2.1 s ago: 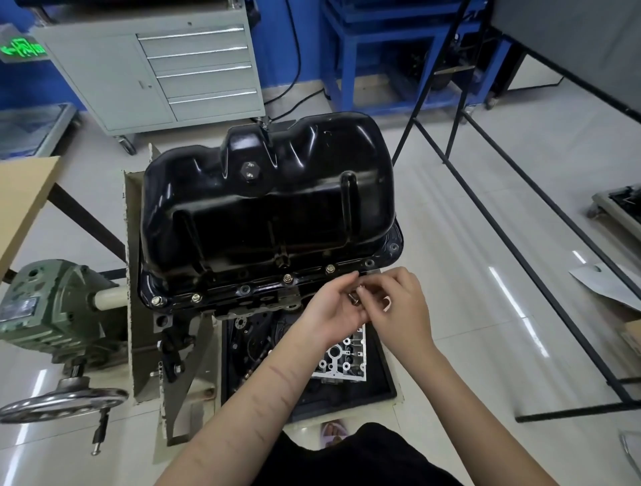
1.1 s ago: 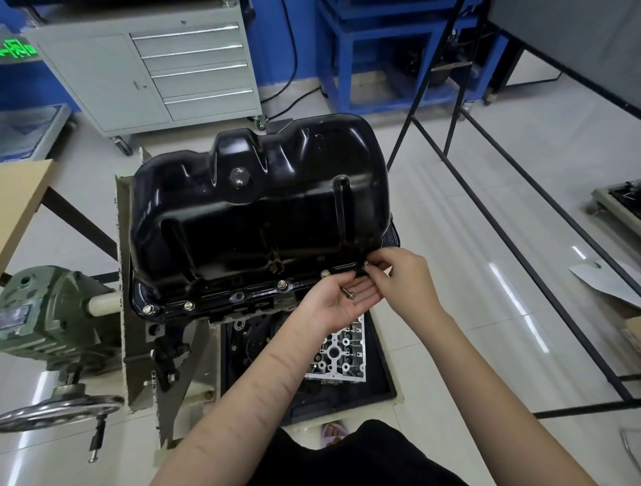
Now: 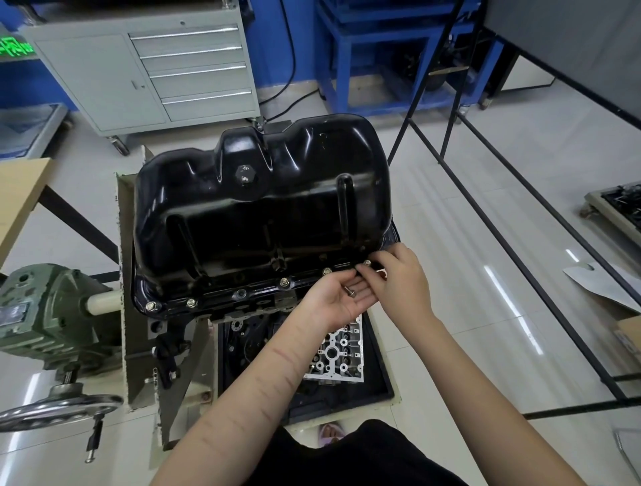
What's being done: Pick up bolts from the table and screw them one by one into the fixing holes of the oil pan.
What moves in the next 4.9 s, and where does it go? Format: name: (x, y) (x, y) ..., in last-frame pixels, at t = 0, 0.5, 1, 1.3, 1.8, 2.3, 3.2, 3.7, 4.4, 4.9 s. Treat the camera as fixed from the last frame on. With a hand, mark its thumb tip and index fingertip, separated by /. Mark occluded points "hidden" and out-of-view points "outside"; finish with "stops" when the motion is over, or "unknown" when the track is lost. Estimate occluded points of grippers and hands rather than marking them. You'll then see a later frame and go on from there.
short silver flange bolt: (350, 291) (349, 290) (349, 289) (366, 277) (394, 256) (422, 236) (391, 242) stops
left hand: (363, 273)/(375, 277) (361, 274)/(379, 279) (355, 273)/(384, 279) (353, 262)/(383, 284) (387, 268)/(407, 276) (394, 260)/(414, 262) (392, 265)/(409, 262) stops
right hand: (360, 264)/(371, 260) (365, 263)/(369, 261) (350, 296)/(350, 287) (349, 296)/(346, 290) (380, 289)/(378, 287) (421, 236)/(422, 231) (392, 240)/(381, 235) (394, 241)/(383, 236) (387, 245)/(381, 238) (386, 245)/(388, 240)

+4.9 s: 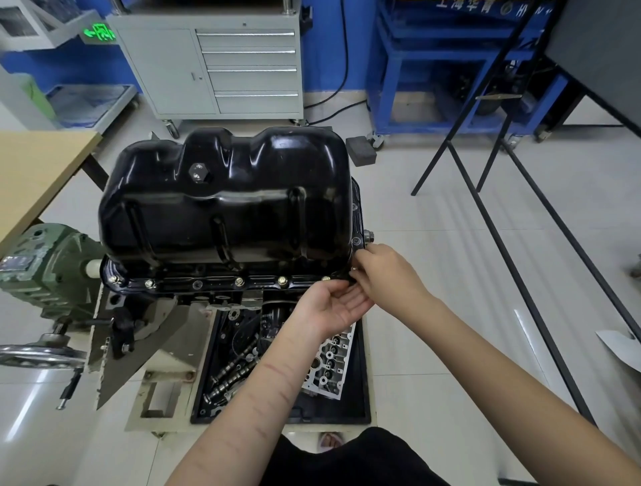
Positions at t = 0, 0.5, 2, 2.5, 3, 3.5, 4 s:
left hand: (356, 288)/(367, 287) (356, 289)/(368, 287) (356, 289)/(370, 290) (356, 287)/(365, 285) (356, 287)/(368, 286) (357, 281)/(373, 286) (231, 292)/(242, 299)
right hand: (351, 265)/(357, 260) (358, 261)/(346, 257) (354, 263)/(357, 257) (350, 299)/(371, 281) (339, 263)/(357, 243) (365, 231)/(377, 264) (250, 268)/(246, 295)

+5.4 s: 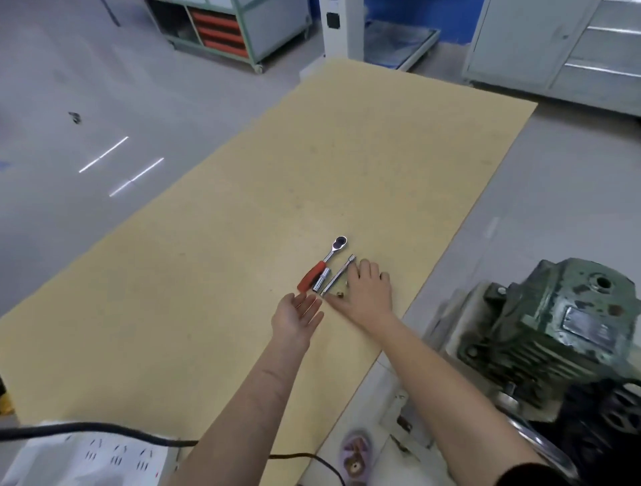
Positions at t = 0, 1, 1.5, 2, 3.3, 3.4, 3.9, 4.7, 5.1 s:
handful of silver bolts: (342, 294) (326, 285) (327, 290) (328, 296) (300, 269) (399, 305) outside hidden hidden
short silver flange bolt: hidden hidden hidden (265, 246) (332, 222) (430, 240) hidden hidden hidden
left hand: (297, 297)/(311, 297) (330, 282)/(335, 284) unknown
right hand: (327, 290)/(354, 270) (318, 286)/(326, 293) (335, 272)/(335, 266) (368, 240)/(369, 250) (315, 227)/(305, 204) (411, 232)/(402, 206) unknown

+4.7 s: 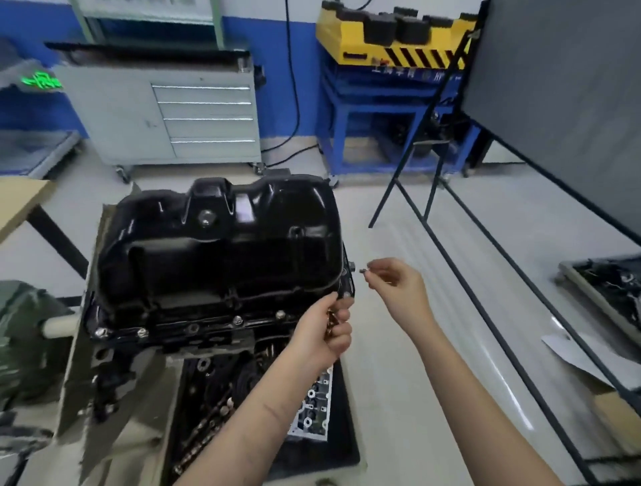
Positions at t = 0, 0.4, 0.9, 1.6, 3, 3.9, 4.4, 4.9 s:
handful of silver bolts: (332, 321) (337, 315) (345, 312) (343, 313) (345, 314) (347, 312) (346, 309) (345, 307)
short silver flange bolt: (364, 271) (344, 266) hidden hidden hidden hidden (340, 264) hidden
left hand: (339, 295)/(352, 302) (337, 291)/(353, 291) (342, 289)/(359, 289) (340, 291)/(359, 291) (341, 295)/(362, 294) (343, 292)/(366, 293) (342, 290)/(366, 289) (343, 288)/(362, 286)
right hand: (365, 273)/(366, 269) (348, 266)/(343, 261) (347, 263)/(346, 267) (344, 262)/(344, 265) (340, 266)/(344, 264) (340, 265)/(341, 261) (335, 264)/(341, 253) (345, 265)/(344, 264)

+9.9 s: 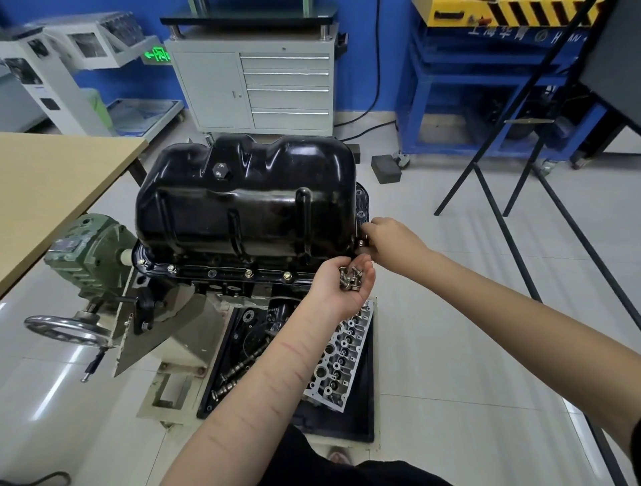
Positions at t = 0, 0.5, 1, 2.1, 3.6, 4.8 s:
handful of silver bolts: (351, 279) (351, 278) (350, 278) (355, 279) (357, 302) (353, 302)
left hand: (354, 261)/(369, 259) (355, 260)/(370, 259) (353, 260)/(370, 260) (353, 258)/(379, 257) (364, 279)/(376, 284) (361, 278)/(376, 283)
right hand: (361, 242)/(368, 237) (359, 240)/(367, 234) (357, 236)/(367, 233) (377, 225)/(372, 224) (368, 241)/(364, 244) (356, 240)/(366, 232)

